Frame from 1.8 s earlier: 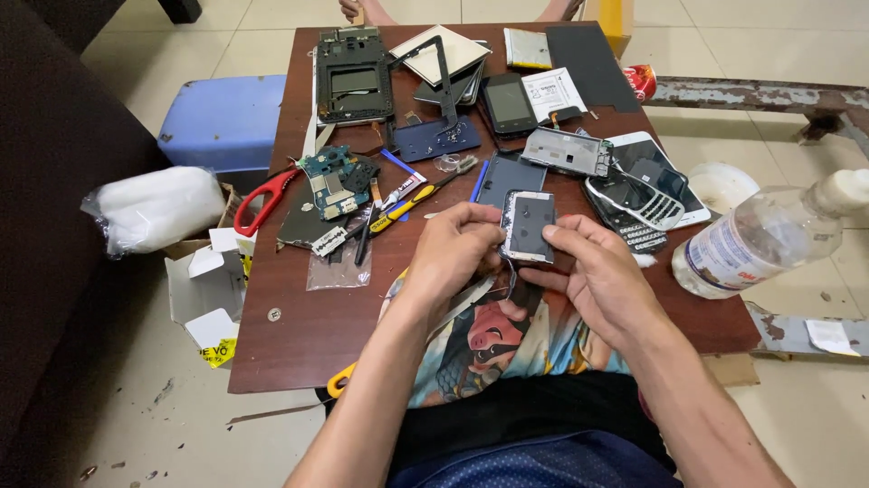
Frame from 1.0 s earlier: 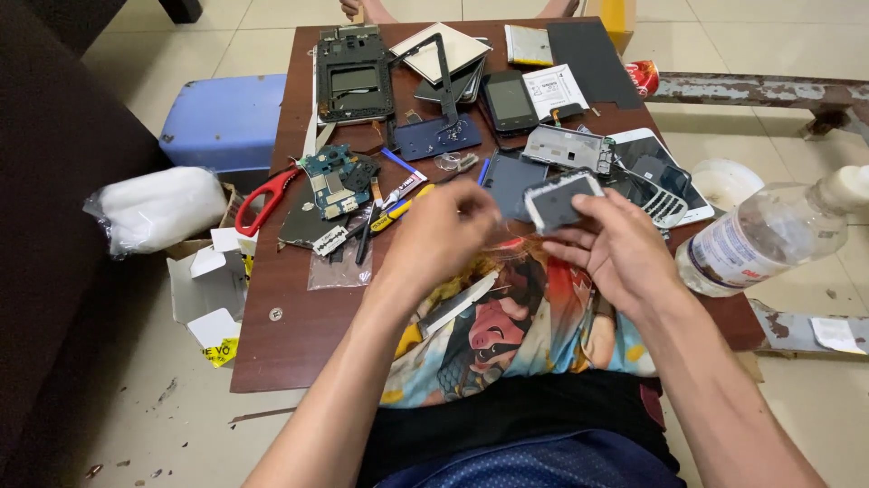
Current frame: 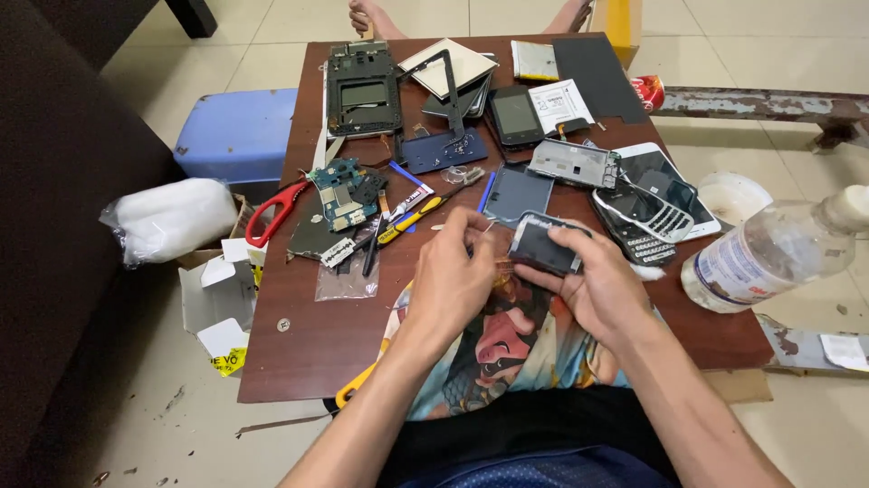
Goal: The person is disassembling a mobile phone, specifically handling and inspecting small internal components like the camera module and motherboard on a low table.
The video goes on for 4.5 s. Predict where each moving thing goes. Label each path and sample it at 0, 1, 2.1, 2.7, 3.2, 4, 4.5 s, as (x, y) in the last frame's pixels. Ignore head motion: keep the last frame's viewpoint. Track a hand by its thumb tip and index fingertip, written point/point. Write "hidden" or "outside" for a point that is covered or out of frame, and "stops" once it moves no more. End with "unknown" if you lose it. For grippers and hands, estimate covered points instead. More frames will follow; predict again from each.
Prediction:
thin black screwdriver: (478, 237) hidden hidden hidden hidden (518, 257) (495, 259)
left hand: (484, 241)/(489, 231) (531, 253)/(533, 251) (530, 244)/(538, 247) (543, 263)/(544, 256) (541, 265)/(543, 261) (524, 261)/(529, 255) (523, 253)/(526, 249)
right hand: (551, 233)/(543, 222) (534, 245)/(531, 238) (535, 248)/(527, 222) (549, 252)/(533, 229) (552, 251)/(535, 229) (567, 242)/(561, 223) (597, 228)/(571, 219)

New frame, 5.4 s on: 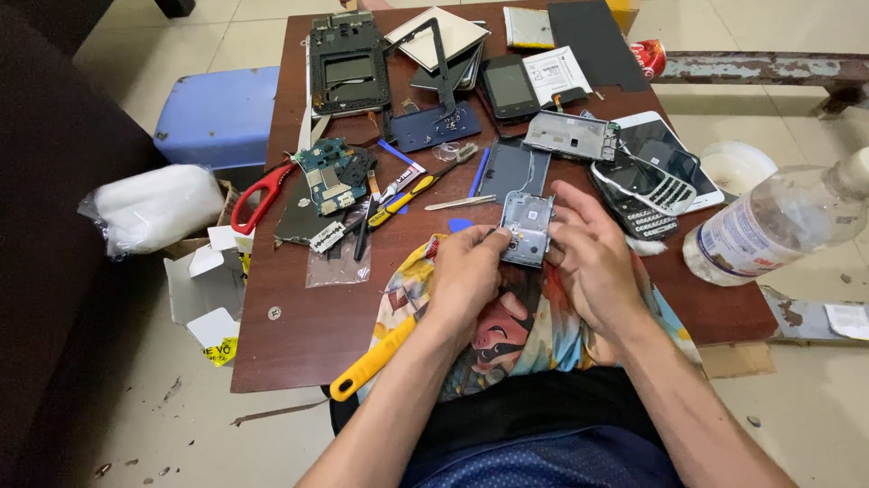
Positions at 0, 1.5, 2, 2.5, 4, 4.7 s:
small grey-blue phone housing piece: (525, 229) (550, 217) (547, 216) (547, 216) (564, 186) (561, 191)
left hand: (508, 234)/(515, 241) (522, 252)/(525, 252) (518, 247)/(513, 274) (518, 253)/(515, 271) (550, 223)/(547, 243) (526, 217)/(542, 246)
right hand: (548, 227)/(557, 182) (569, 200)/(546, 195) (566, 191)/(543, 196) (567, 193)/(548, 199) (590, 160)/(569, 209) (581, 164)/(554, 189)

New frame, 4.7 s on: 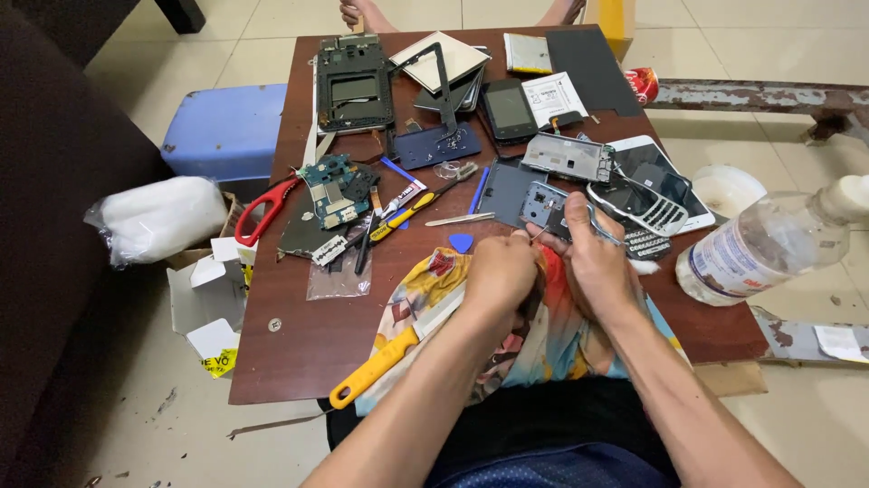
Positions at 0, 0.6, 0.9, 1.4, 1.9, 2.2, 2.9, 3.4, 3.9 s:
left hand: (521, 235)/(536, 263) (516, 258)/(513, 251) (531, 253)/(526, 255) (523, 229)/(514, 259) (525, 243)/(513, 259) (523, 242)/(502, 245) (522, 246)/(508, 252) (514, 254)/(503, 250) (519, 253)/(505, 248)
right hand: (573, 187)/(547, 209) (570, 195)/(545, 212) (562, 192)/(541, 217) (570, 206)/(552, 224) (570, 206)/(554, 231) (569, 197)/(542, 213) (551, 189)/(533, 234) (565, 196)/(535, 219) (554, 196)/(535, 224)

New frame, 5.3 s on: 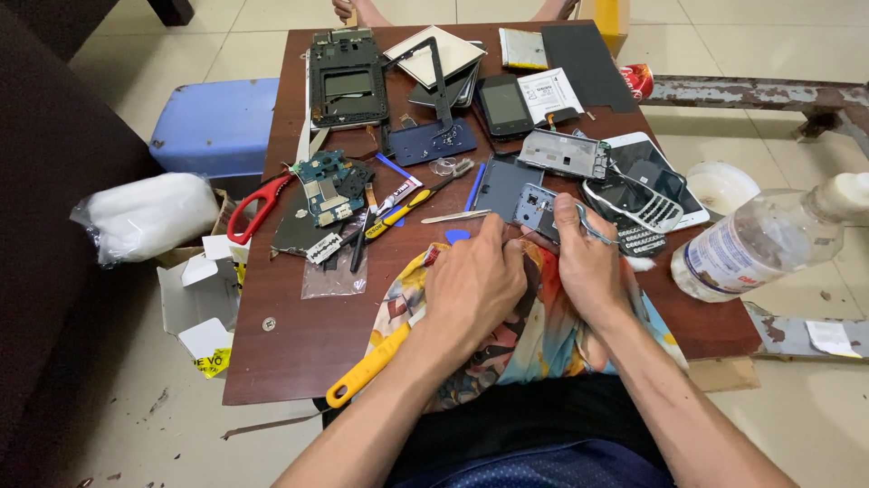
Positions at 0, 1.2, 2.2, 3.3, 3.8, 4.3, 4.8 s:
small grey-blue phone housing piece: (545, 214) (546, 213) (551, 210) (521, 193) (528, 229) (540, 224) (539, 229)
thin black screwdriver: hidden hidden hidden (453, 180) (499, 164) hidden hidden
left hand: (513, 248)/(500, 249) (518, 244)/(503, 260) (519, 234)/(495, 254) (501, 200)/(470, 205) (518, 212)/(500, 201) (510, 215)/(500, 222) (509, 222)/(501, 234)
right hand: (564, 194)/(535, 219) (565, 197)/(538, 214) (567, 196)/(544, 208) (586, 171)/(535, 177) (528, 214)/(521, 213) (544, 221)/(540, 210) (542, 225)/(533, 208)

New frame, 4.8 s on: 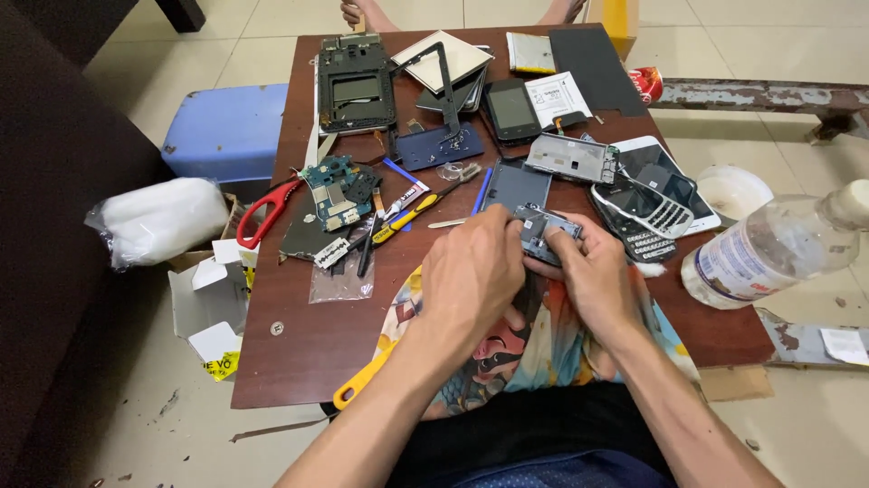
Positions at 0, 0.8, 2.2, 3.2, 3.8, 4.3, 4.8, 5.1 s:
small grey-blue phone housing piece: (546, 235) (576, 221) (548, 227) (555, 235) stops
left hand: (516, 227)/(507, 240) (520, 269)/(514, 263) (418, 188)/(404, 183) (502, 239)/(500, 248) (506, 259)/(504, 267) (505, 260)/(500, 272) (531, 274)/(522, 291) (529, 279)/(520, 294)
right hand: (549, 230)/(539, 213) (590, 222)/(596, 209) (563, 230)/(563, 210) (555, 230)/(561, 218) (572, 224)/(557, 210) stops

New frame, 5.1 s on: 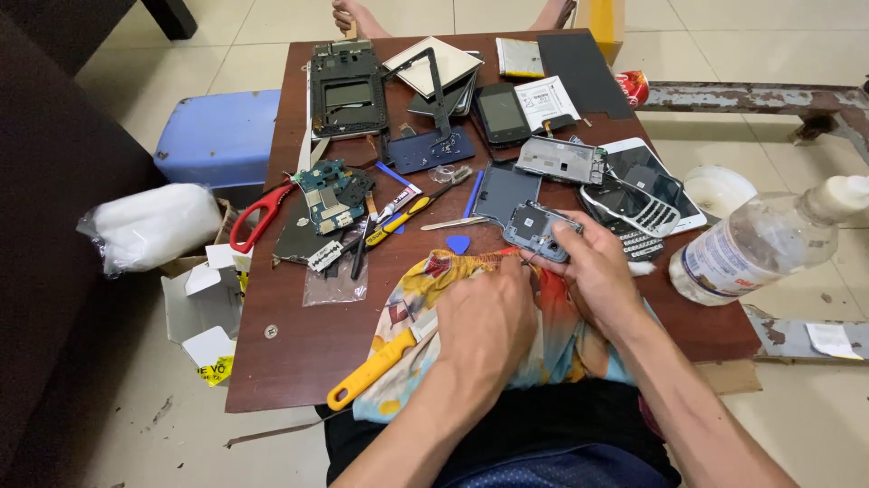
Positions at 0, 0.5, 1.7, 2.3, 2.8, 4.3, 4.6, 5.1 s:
small grey-blue phone housing piece: (540, 232) (555, 224) (558, 222) (556, 223) (556, 224) (535, 191) (533, 192) (548, 195)
thin black screwdriver: hidden (532, 259) hidden (537, 253) hidden (488, 187) hidden hidden
left hand: (519, 276)/(511, 291) (521, 258)/(535, 267) (539, 264)/(525, 258) (542, 263)/(522, 259) (539, 245)/(522, 266) (498, 201)/(507, 195) (508, 204)/(500, 213) (508, 210)/(503, 205)
right hand: (558, 223)/(545, 210) (573, 220)/(559, 206) (575, 220)/(566, 204) (577, 225)/(567, 213) (577, 223)/(566, 214) (552, 192)/(554, 179) (544, 197)/(556, 185) (546, 211)/(557, 181)

